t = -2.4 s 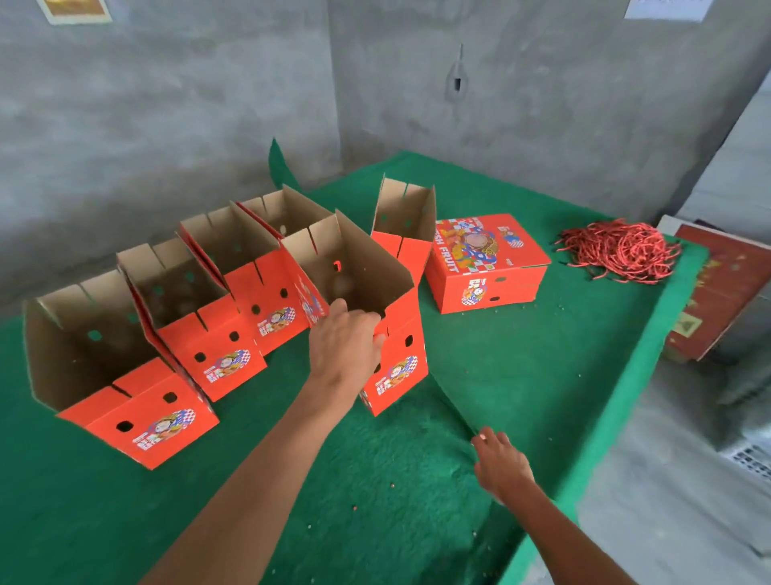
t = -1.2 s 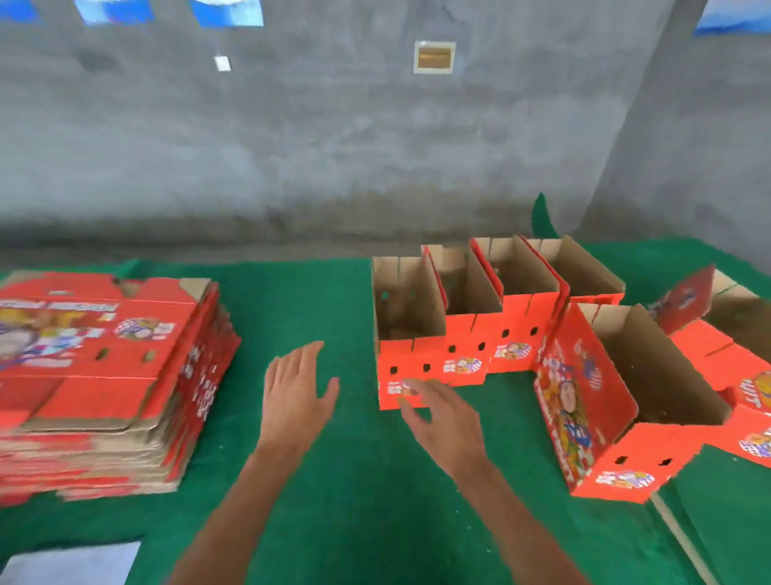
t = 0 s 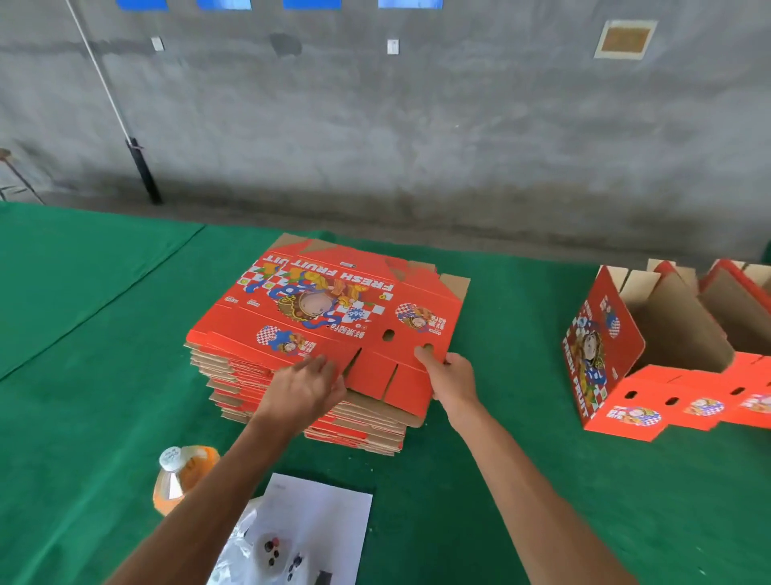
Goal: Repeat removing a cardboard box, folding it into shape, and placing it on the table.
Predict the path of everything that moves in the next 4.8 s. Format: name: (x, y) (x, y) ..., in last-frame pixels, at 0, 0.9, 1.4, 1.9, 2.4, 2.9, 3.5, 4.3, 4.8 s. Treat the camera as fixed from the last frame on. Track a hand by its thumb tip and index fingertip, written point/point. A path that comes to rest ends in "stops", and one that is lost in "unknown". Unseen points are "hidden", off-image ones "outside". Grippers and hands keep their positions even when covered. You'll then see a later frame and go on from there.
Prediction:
red fruit box: (331, 316) outside outside outside outside outside outside outside outside
left hand: (337, 376)/(326, 375) (719, 469)/(742, 430) unknown
right hand: (420, 348)/(422, 361) outside unknown

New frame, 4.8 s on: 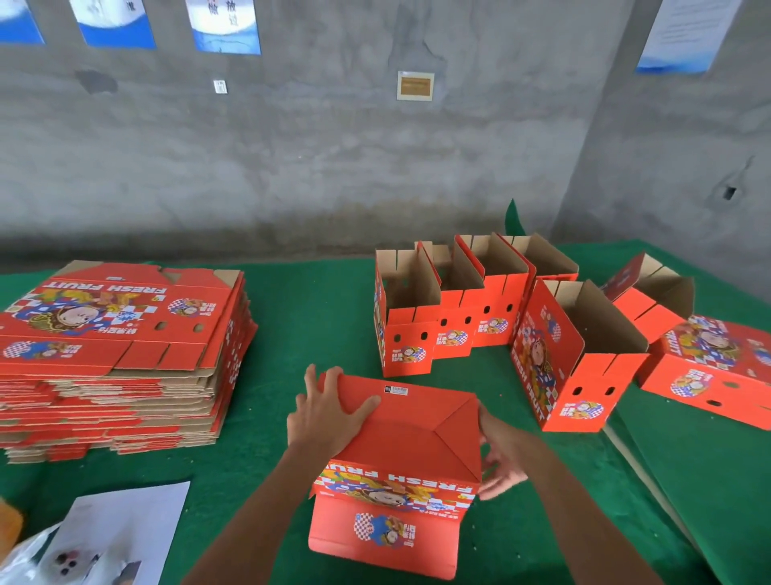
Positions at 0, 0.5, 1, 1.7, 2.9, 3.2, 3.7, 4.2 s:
red fruit box: (398, 458) (365, 430) (343, 379) (418, 418) (495, 360) (490, 349) stops
red fruit box: (114, 316) (114, 316) (114, 316) (114, 316) (114, 316) (114, 316) (114, 316) (85, 315)
left hand: (377, 394)/(340, 373) (307, 344)/(299, 377) (301, 399)/(323, 405) (379, 460)/(378, 440) (481, 364)/(472, 353) (473, 348)/(467, 340) (314, 372)/(312, 361) (141, 367)/(99, 346)
right hand: (473, 394)/(463, 449) (439, 383)/(419, 426) (326, 451)/(326, 429) (407, 530)/(405, 500) (492, 433)/(495, 398) (499, 412)/(492, 386) (345, 383)/(352, 367) (189, 368)/(212, 352)

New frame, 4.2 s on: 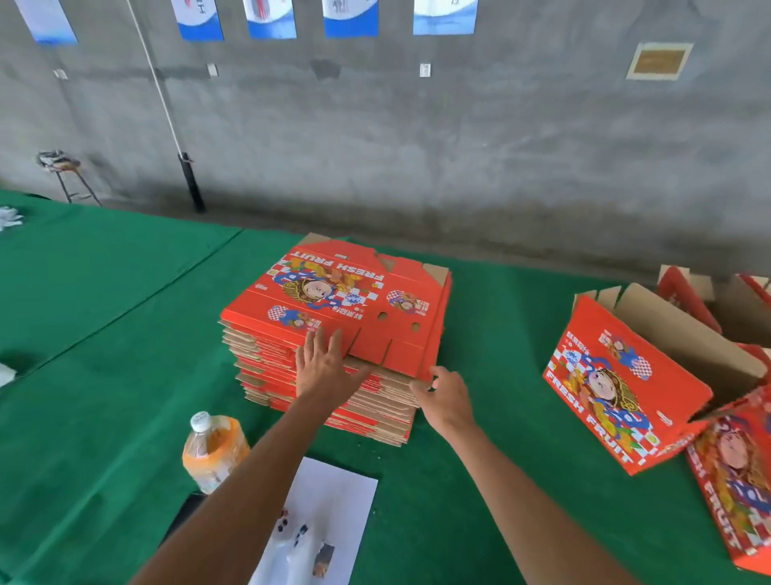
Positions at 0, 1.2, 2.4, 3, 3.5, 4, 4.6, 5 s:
red fruit box: (340, 302) (473, 147) (666, 582) outside (645, 583) outside (619, 581) (582, 554)
left hand: (370, 362)/(336, 329) (457, 167)/(474, 149) (531, 465)/(538, 480) (600, 476)/(603, 480) (601, 499)/(587, 429) (582, 455)/(571, 449) (587, 465)/(550, 436) (499, 440)/(475, 448)
right hand: (414, 379)/(431, 364) (446, 267)/(456, 293) outside/(737, 497) outside (759, 522)/(747, 483) (726, 514)/(701, 486) outside/(747, 510) (703, 521)/(667, 568)

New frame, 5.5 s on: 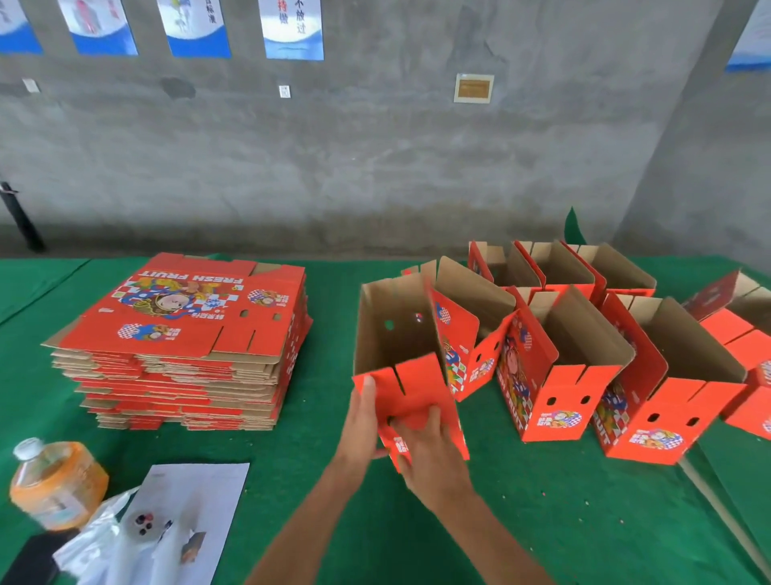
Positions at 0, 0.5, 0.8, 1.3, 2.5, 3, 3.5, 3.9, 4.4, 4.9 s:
red fruit box: (407, 368) (468, 384) (479, 351) (481, 328) stops
red fruit box: (187, 305) (187, 305) (187, 305) (187, 305) (222, 291) (278, 226) (346, 324) (383, 404) (410, 423) (397, 439)
left hand: (371, 377)/(385, 375) (450, 413)/(437, 396) (457, 374)/(447, 361) (448, 362)/(442, 352) (221, 287)/(210, 303) (219, 211)/(239, 204) (246, 322)/(270, 333) (298, 397)/(313, 398) (343, 387)/(332, 359) (316, 353)/(320, 328)
right hand: (400, 449)/(391, 415) (442, 484)/(443, 444) (450, 438)/(451, 403) (458, 405)/(456, 385) (258, 290)/(271, 295) (283, 259)/(287, 248) (476, 273)/(448, 288) (466, 354)/(438, 359) (478, 391)/(470, 366) (473, 393)/(457, 390)

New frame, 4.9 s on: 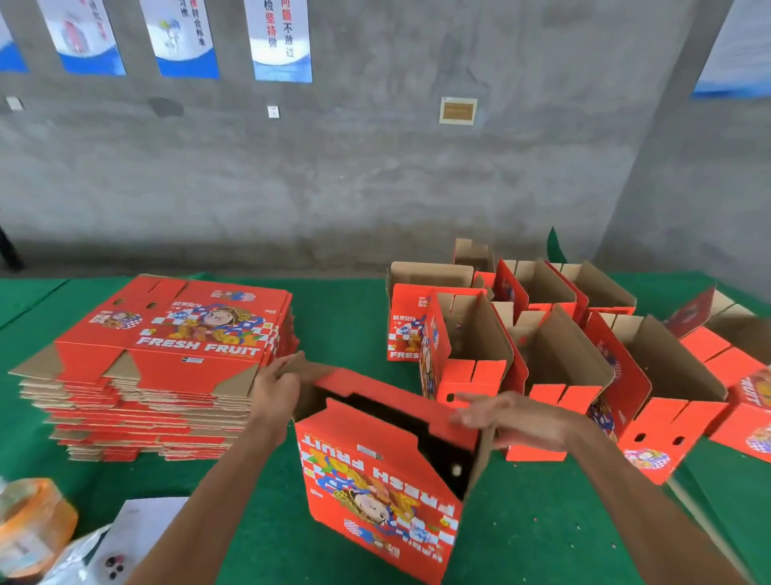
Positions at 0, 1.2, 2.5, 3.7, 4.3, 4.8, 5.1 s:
red fruit box: (385, 464) (398, 471) (345, 414) (410, 353) (403, 352) stops
left hand: (300, 379)/(304, 353) (385, 410)/(365, 364) (243, 380)/(257, 383) (386, 391)/(380, 368) (325, 366)/(314, 334) (219, 383)/(173, 359) (194, 388)/(199, 376)
right hand: (460, 421)/(444, 416) (410, 438)/(430, 402) (389, 396)/(399, 373) (395, 437)/(395, 399) (341, 375)/(344, 365) (251, 373)/(251, 380) (241, 376)/(242, 386)

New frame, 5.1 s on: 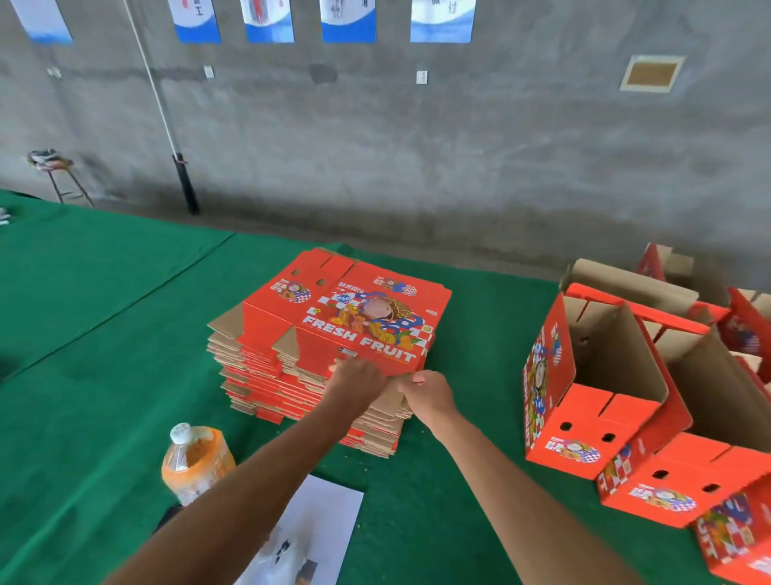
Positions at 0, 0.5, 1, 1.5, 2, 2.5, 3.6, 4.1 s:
red fruit box: (347, 316) (416, 308) (568, 397) (561, 442) (533, 520) outside outside outside
left hand: (353, 383)/(357, 371) (490, 275)/(467, 269) (697, 282)/(603, 272) (713, 290)/(606, 286) (689, 337)/(576, 332) (663, 506)/(684, 422) (698, 564)/(656, 473) (724, 575)/(692, 525)
right hand: (401, 383)/(400, 393) (538, 329)/(542, 286) outside/(749, 358) outside outside outside outside outside

